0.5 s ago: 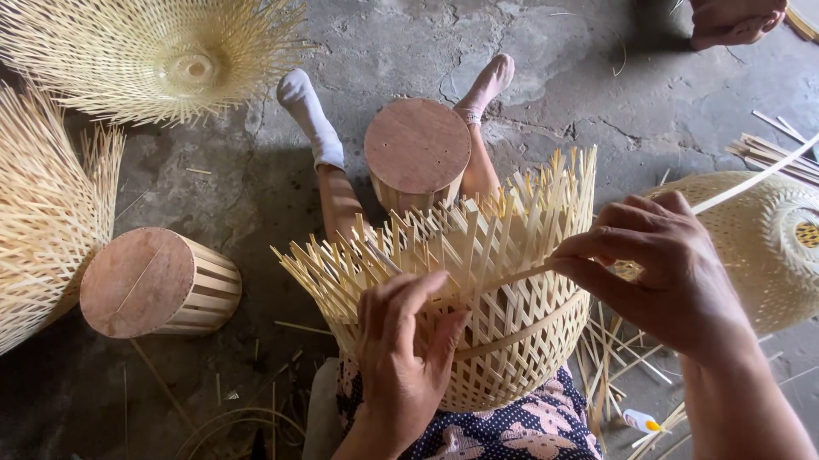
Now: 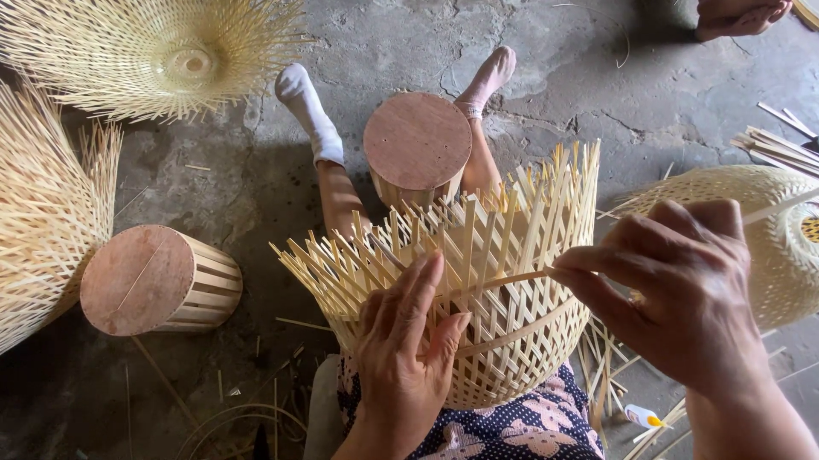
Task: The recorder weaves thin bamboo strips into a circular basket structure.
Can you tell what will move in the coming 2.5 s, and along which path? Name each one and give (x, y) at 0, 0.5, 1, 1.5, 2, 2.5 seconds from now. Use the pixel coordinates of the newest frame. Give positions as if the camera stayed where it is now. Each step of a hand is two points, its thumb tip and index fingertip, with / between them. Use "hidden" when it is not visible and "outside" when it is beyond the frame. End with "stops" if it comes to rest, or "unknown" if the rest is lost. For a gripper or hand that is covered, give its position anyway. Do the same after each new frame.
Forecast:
unfinished open-weave bamboo basket: (480, 284) (476, 283) (478, 281) (493, 274) (405, 211) (483, 267)
long thin bamboo strip: (544, 272) (547, 269) (519, 260) (606, 191) (456, 118) (605, 186)
small white glue bottle with yellow cap: (644, 417) (644, 417) (644, 417) (644, 417) (644, 417) (650, 398)
left hand: (466, 319)/(432, 261) (462, 317)/(439, 266) (462, 316)/(433, 272) (451, 306)/(427, 273) (389, 304)/(355, 261) (446, 301)/(417, 265)
right hand: (559, 276)/(570, 272) (561, 269)/(571, 264) (529, 260)/(541, 251) (589, 230)/(603, 214) (642, 352)/(644, 350) (620, 391)/(637, 390)

